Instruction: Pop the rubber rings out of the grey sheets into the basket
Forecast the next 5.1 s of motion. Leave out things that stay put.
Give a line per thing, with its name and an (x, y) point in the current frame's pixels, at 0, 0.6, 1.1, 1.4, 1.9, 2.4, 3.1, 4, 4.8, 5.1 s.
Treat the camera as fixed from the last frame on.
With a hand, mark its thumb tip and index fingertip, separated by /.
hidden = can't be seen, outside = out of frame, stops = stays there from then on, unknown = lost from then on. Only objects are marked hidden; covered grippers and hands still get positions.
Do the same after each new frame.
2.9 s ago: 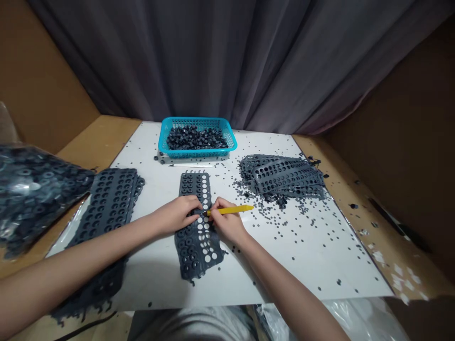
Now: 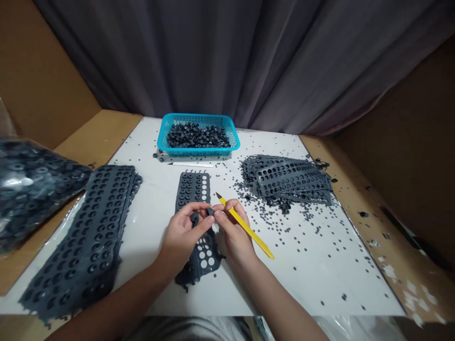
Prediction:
yellow craft knife: (244, 224) (245, 224) (246, 227) (247, 228) (245, 221) (246, 220) (214, 184) (293, 188) (259, 198) (263, 193)
black rubber ring: (210, 211) (211, 212) (210, 216) (210, 215) (220, 211) (224, 206) (186, 172) (219, 190) (206, 179) (213, 172)
black rubber ring: (194, 219) hidden hidden hidden hidden hidden hidden (217, 199) (197, 187) (206, 180)
left hand: (213, 216)/(207, 206) (202, 210)/(204, 209) (208, 213)/(206, 214) (201, 207)/(198, 210) (170, 178)/(168, 178) (166, 168)/(165, 169) (165, 171)/(165, 170) (208, 178)/(223, 173) (191, 185)/(198, 130) (193, 174)/(205, 142)
right hand: (217, 212)/(228, 212) (218, 209)/(230, 212) (216, 211)/(229, 213) (214, 214)/(228, 212) (226, 209)/(230, 211) (227, 202)/(230, 206) (189, 175)/(206, 174) (276, 172)/(287, 173) (212, 170)/(232, 174) (220, 165)/(238, 168)

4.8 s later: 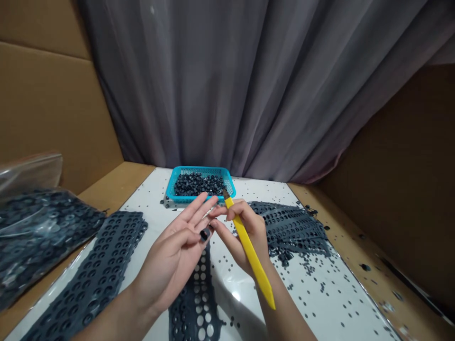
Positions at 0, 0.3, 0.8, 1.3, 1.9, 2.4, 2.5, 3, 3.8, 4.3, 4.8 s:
yellow craft knife: (247, 244) (251, 240) (252, 236) (266, 231) (288, 224) (284, 224) (278, 225) (230, 248) (223, 258) (222, 257) (228, 252)
black rubber ring: (210, 228) (215, 222) (219, 217) (215, 215) hidden hidden hidden hidden hidden hidden hidden
black rubber ring: (204, 235) (210, 228) (217, 245) (219, 248) hidden hidden hidden hidden hidden hidden hidden
left hand: (200, 234)/(206, 193) (201, 224)/(209, 197) (217, 217)/(222, 210) (213, 216)/(222, 218) (191, 176)/(186, 172) (183, 218)/(190, 213) (185, 237)/(190, 232) outside (199, 258)/(199, 267) (199, 245)/(199, 251) (195, 241)/(199, 245)
right hand: (214, 222)/(228, 225) (220, 217)/(232, 220) (223, 211)/(236, 214) (243, 202)/(246, 210) (269, 193)/(268, 203) (264, 196)/(259, 194) (258, 199)/(253, 190) (215, 250)/(210, 251) (211, 256)/(206, 262) (211, 257)/(207, 261) (212, 250)/(209, 251)

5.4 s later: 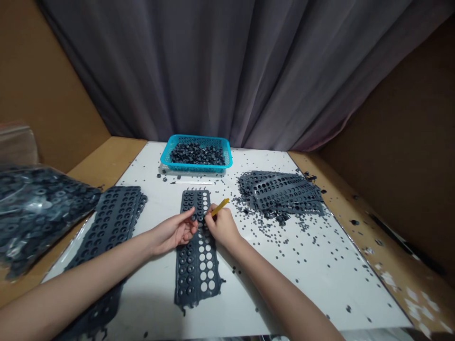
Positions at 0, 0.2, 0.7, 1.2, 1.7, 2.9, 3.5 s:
yellow craft knife: (217, 209) (223, 212) (224, 211) (223, 212) (224, 213) (228, 212) (228, 211)
left hand: (194, 209)/(195, 225) (194, 210)/(194, 224) (195, 203)/(197, 215) (190, 209)/(192, 204) (200, 222)/(203, 222) (197, 202)/(201, 201) (196, 206)/(202, 216)

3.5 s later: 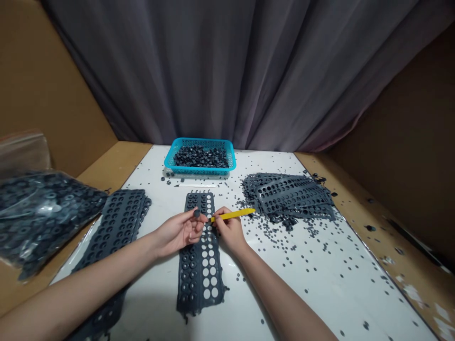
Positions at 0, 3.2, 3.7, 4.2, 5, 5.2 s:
black rubber ring: (197, 213) (145, 130) (141, 122) (156, 117) hidden hidden
left hand: (198, 210)/(204, 221) (130, 120)/(152, 121) (120, 113)/(148, 115) (147, 111)/(152, 116) (170, 149)/(168, 151) (175, 158)/(174, 157)

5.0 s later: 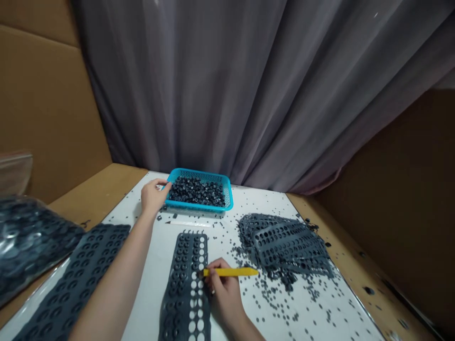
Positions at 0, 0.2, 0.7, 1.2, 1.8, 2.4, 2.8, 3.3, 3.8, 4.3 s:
yellow craft knife: (229, 272) (232, 275) (231, 277) (231, 275) (220, 262) (218, 260) (221, 258) (229, 257) stops
grey perforated rubber sheet: (186, 288) (186, 288) (186, 288) (186, 288) (189, 315) (189, 309) (189, 304) stops
left hand: (169, 184)/(166, 185) (172, 193)/(170, 190) (175, 191)/(170, 191) (184, 216)/(181, 211) (195, 275)/(195, 271) (196, 266)/(196, 271) (191, 244)/(188, 246) (195, 246)/(199, 253) (195, 244)/(202, 261) (192, 245)/(201, 253)
right hand: (211, 268)/(208, 273) (212, 269)/(209, 273) (211, 274)/(207, 277) (211, 271)/(207, 272) (207, 266)/(205, 271) (208, 264)/(206, 269) (208, 263)/(206, 269) (211, 259)/(209, 261) stops

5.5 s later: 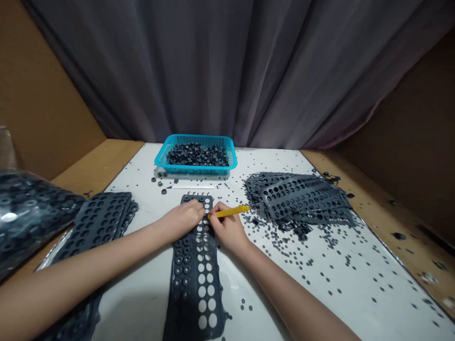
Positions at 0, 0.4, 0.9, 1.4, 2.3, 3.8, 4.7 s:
black rubber ring: hidden hidden (195, 199) (193, 201) (194, 197) (184, 200) (187, 201)
left hand: (204, 215)/(201, 223) (200, 203)/(199, 208) (195, 196)/(200, 199) (194, 195)/(203, 206) (191, 197)/(197, 192) (182, 195)/(189, 200) (185, 196)/(189, 202)

